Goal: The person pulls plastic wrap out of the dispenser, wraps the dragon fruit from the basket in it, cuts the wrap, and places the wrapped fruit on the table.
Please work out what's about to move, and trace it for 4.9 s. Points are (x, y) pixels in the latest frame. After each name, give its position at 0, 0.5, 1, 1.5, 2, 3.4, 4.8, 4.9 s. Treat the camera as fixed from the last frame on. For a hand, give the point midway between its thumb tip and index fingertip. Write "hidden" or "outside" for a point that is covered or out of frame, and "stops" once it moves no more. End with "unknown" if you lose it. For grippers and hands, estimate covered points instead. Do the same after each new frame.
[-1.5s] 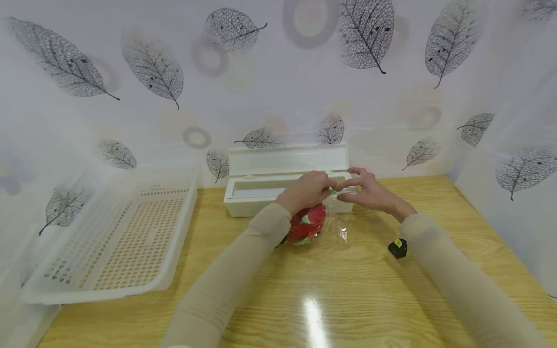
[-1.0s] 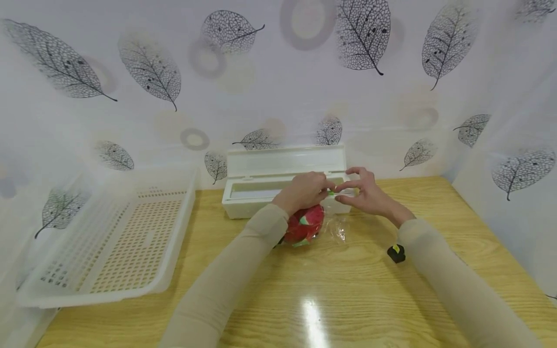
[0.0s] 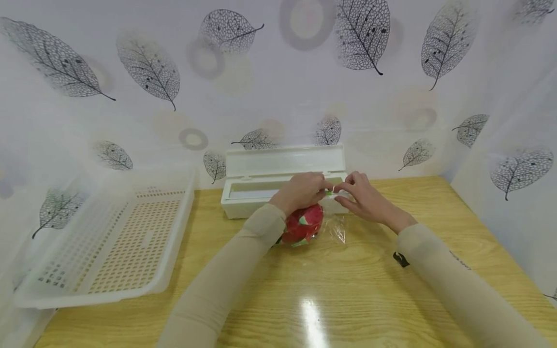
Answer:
small green slide cutter: (328, 192) (327, 192) (324, 193) (323, 193) (323, 194) (319, 195) (313, 195) (313, 195)
left hand: (329, 192) (328, 193) (325, 193) (324, 194) (323, 194) (321, 196) (298, 195) (293, 199)

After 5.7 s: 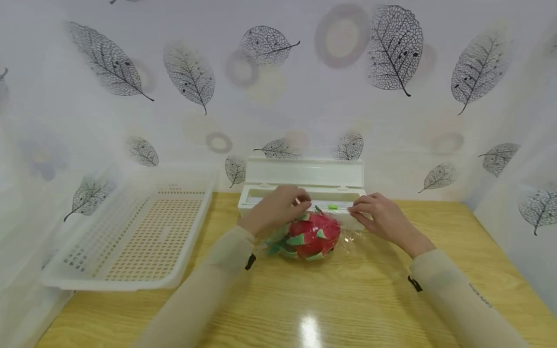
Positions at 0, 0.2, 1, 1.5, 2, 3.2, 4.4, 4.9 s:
small green slide cutter: (332, 207) (332, 207) (331, 207) (329, 207) (327, 208) (320, 206) (314, 208) (313, 208)
left hand: (312, 207) (329, 200) (336, 208) (335, 208) (333, 208) (329, 207) (317, 207) (314, 207)

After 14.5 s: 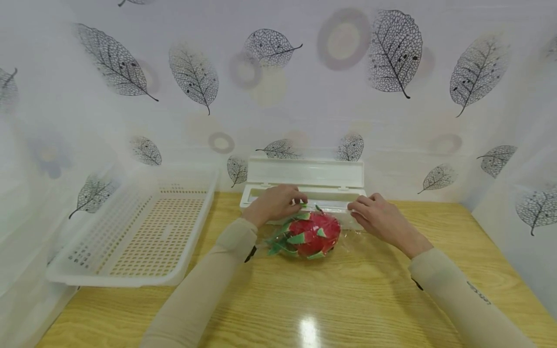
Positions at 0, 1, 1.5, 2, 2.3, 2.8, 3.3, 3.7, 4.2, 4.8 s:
left hand: (305, 208) (299, 208) (298, 208) (297, 209) stops

